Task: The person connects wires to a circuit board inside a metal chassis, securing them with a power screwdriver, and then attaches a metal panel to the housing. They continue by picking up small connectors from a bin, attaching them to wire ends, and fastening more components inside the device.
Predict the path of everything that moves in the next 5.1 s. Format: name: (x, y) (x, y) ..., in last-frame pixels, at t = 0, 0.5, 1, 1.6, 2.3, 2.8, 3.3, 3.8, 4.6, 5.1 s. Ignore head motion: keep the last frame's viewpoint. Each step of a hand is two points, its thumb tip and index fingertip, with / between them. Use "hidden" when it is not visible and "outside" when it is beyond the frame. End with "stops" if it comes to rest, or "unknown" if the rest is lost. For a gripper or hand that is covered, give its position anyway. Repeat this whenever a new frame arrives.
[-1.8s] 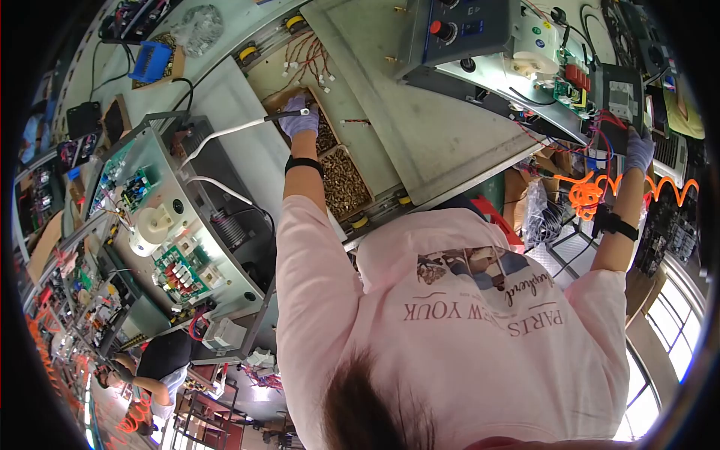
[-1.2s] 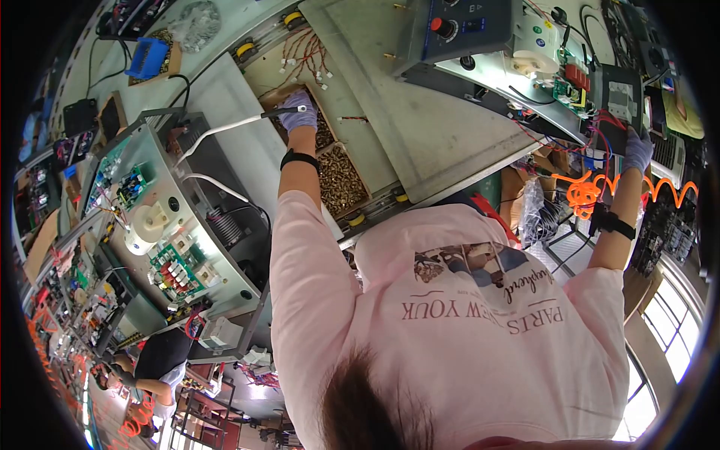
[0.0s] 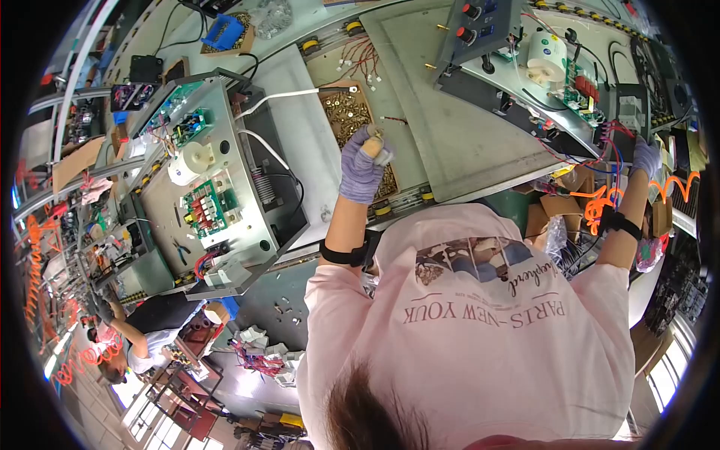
red and gray pneumatic screwdriver: hidden hidden hidden (544, 187) (581, 276) (556, 277) (550, 285) (545, 279) (558, 289) (574, 313)
small brass screw: (374, 130) (377, 153) hidden hidden hidden hidden (533, 195) (543, 206) (542, 189) (581, 228)
left hand: (374, 143)/(377, 135) (363, 155)/(382, 153) (439, 175)/(447, 166) (454, 225)/(459, 219) (552, 267)/(554, 237) (524, 279)/(535, 262) (533, 190)/(537, 182) (540, 194)/(541, 195) (547, 192)/(548, 186) (578, 225)/(580, 222)
right hand: (639, 135)/(648, 135) (624, 143)/(649, 139) (541, 234)/(552, 233) (542, 183)/(550, 179) (599, 292)/(604, 272) (553, 296)/(558, 277) (544, 292)/(538, 282) (541, 297)/(540, 276) (551, 302)/(547, 288) (574, 327)/(564, 309)

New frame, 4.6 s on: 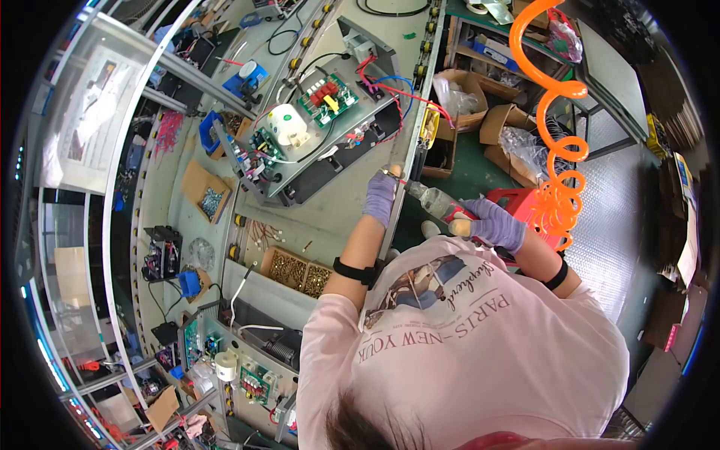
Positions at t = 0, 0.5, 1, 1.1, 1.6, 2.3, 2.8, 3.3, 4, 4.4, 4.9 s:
red and gray pneumatic screwdriver: (456, 215) (496, 206) (439, 218) (428, 218) (421, 222) (402, 216) (345, 185) (335, 175) (335, 187) stops
thick red wire: (420, 99) (420, 99) (369, 127) (370, 129) (367, 138) (360, 142) (335, 124) (329, 122) (327, 118) (320, 157) (320, 157)
small brass screw: (391, 173) (451, 143) (375, 174) (364, 180) (355, 178) (352, 176) (300, 148) (296, 140) hidden hidden hidden
left hand: (394, 171)/(395, 165) (444, 147)/(446, 142) (344, 174)/(346, 168) (347, 174)/(349, 167) (350, 181)/(353, 167) (352, 177)/(349, 171) (297, 145)/(303, 145) (296, 141)/(296, 145) (304, 134)/(283, 98) (304, 137)/(300, 116) (306, 134)/(304, 119)
right hand: (455, 233)/(454, 224) (504, 215)/(490, 214) (442, 230)/(439, 228) (431, 234)/(432, 231) (416, 230)/(423, 235) (401, 220)/(407, 230) (337, 196)/(353, 200) (329, 186)/(342, 186) (316, 179)/(333, 193) (313, 181)/(330, 196) (312, 175)/(327, 191)

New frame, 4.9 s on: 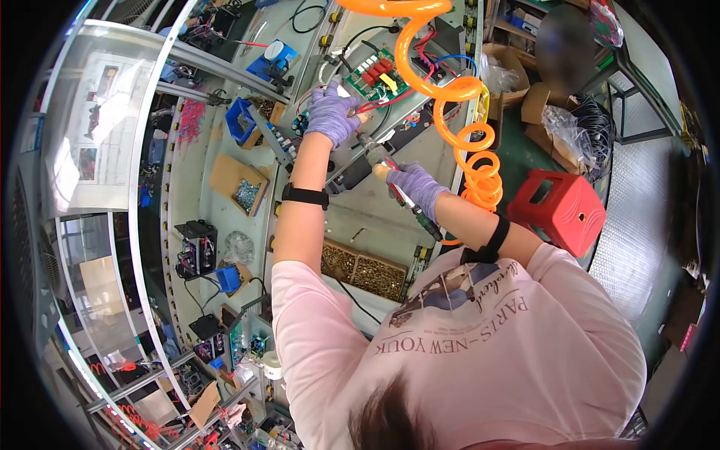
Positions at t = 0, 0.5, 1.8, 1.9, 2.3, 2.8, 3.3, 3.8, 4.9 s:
open metal chassis with circuit boards: (359, 99) (359, 99) (356, 131) (354, 135) (346, 148) (353, 137) (348, 153) (347, 152) (356, 162)
red and gray pneumatic screwdriver: (395, 180) (393, 171) (510, 224) (522, 214) (536, 99) (487, 43) (420, 22) (385, 14) (435, 74)
thick blue wire: (467, 58) (467, 58) (467, 58) (467, 58) (467, 58) (455, 145) (435, 187) (395, 181) (360, 244)
left hand: (360, 121)/(357, 104) (359, 105)/(337, 72) (351, 154)/(324, 116) (350, 160)/(321, 122) (462, 142)/(446, 134) (482, 157)/(483, 172) (443, 226)/(446, 236) (354, 211)/(346, 235) (303, 208)/(285, 204)
right hand: (375, 170)/(388, 185) (374, 159)/(389, 174) (503, 231)/(500, 222) (513, 220)/(512, 215) (540, 110)/(523, 104) (498, 50)/(483, 55) (429, 20)/(409, 32) (383, 10)/(369, 18) (454, 79)/(425, 82)

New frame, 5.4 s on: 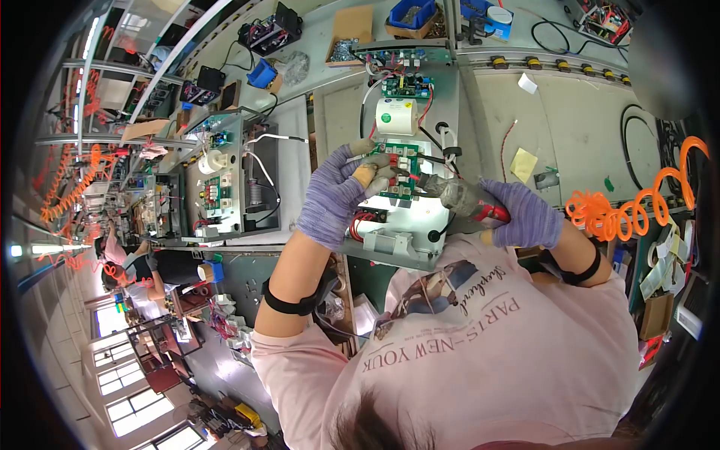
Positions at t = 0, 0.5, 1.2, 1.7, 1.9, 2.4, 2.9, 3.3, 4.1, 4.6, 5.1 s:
red and gray pneumatic screwdriver: (484, 208) (472, 202) (464, 206) (462, 205) (467, 197) (454, 152) (470, 131) (499, 145) (486, 139) (489, 136) (484, 131)
thick blue wire: hidden hidden hidden (334, 217) (334, 217) (303, 189) (360, 204) (363, 162) (355, 159) (356, 170) (355, 171)
small brass screw: (382, 164) (370, 178) (379, 189) (373, 172) (384, 149) (409, 101) (441, 60) (440, 88) (426, 111) (426, 118) (422, 120)
left hand: (370, 166)/(368, 146) (365, 187)/(350, 152) (372, 187)/(370, 166) (339, 159)/(344, 154) (322, 195)/(310, 211) (265, 161)/(268, 157) (401, 121)/(397, 124) (412, 127)/(417, 129) (415, 139)/(406, 127) (419, 146)/(410, 133) (421, 148)/(410, 130)
right hand: (489, 239)/(479, 189) (479, 231)/(466, 189) (473, 233)/(463, 190) (466, 234)/(456, 190) (472, 229)/(466, 183) (456, 168)/(439, 156) (465, 131)/(457, 129) (503, 170)/(493, 147) (492, 165)/(489, 133) (498, 159)/(489, 128) (498, 154)/(487, 123)

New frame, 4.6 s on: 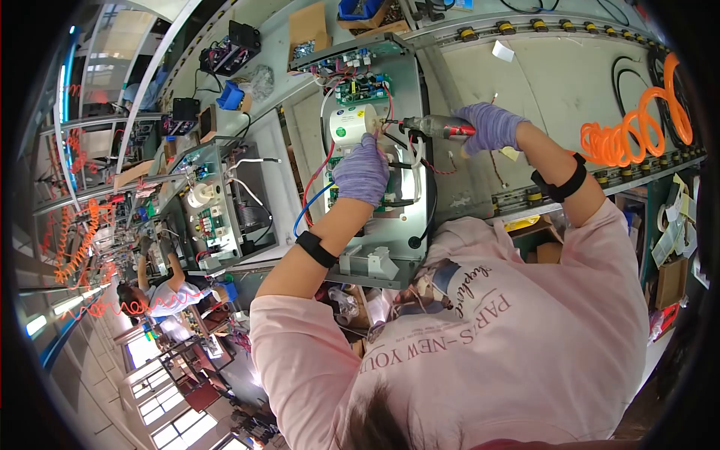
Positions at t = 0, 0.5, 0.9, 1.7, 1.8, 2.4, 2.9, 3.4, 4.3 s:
open metal chassis with circuit boards: (370, 163) (370, 163) (370, 163) (370, 163) (370, 163) (361, 168) (371, 167) (380, 131) (423, 116)
red and gray pneumatic screwdriver: (457, 128) (450, 124) (450, 124) (448, 120) (446, 118) (492, 149) (491, 187) (561, 164) (312, 263)
thick blue wire: (306, 207) (307, 206) (313, 211) (315, 211) (314, 212) (384, 151) stops
left hand: (380, 155)/(369, 142) (383, 156)/(369, 139) (387, 161)/(374, 152) (381, 165)/(373, 159) (377, 166)/(371, 159) (315, 267)/(301, 240) (382, 283)/(359, 277) (470, 215)/(448, 211) (309, 277)/(308, 248)
right hand: (470, 153)/(457, 118) (469, 148)/(453, 113) (469, 147)/(454, 108) (455, 141)/(449, 103) (455, 141)/(447, 102) (493, 173)/(489, 145) (490, 211)/(482, 177) (549, 187)/(553, 163) (305, 287)/(306, 244)

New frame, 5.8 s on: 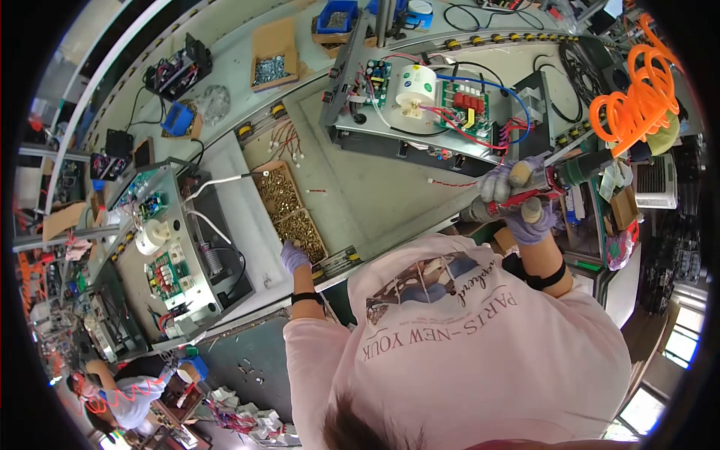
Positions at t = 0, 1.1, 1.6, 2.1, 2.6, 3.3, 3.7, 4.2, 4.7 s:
red and gray pneumatic screwdriver: (529, 188) (580, 146) (566, 138) (564, 136) (579, 126) (539, 96) (526, 73) (507, 54) (497, 51)
small brass screw: hidden (448, 160) (462, 157) (483, 146) hidden hidden hidden hidden hidden
left hand: (295, 245)/(293, 243) (441, 153)/(437, 148) (453, 155)/(456, 151) (441, 126)/(446, 135) (456, 120)/(456, 109) (453, 105)/(447, 100) (449, 102)/(446, 91) (443, 99)/(440, 89) (439, 100)/(439, 90)
right hand: (536, 210)/(514, 181) (610, 150)/(594, 121) (599, 138)/(583, 112) (595, 131)/(580, 111) (596, 127)/(586, 106) (539, 85)/(539, 76) (509, 67)/(515, 57) (488, 49)/(488, 42) (471, 55)/(475, 38)

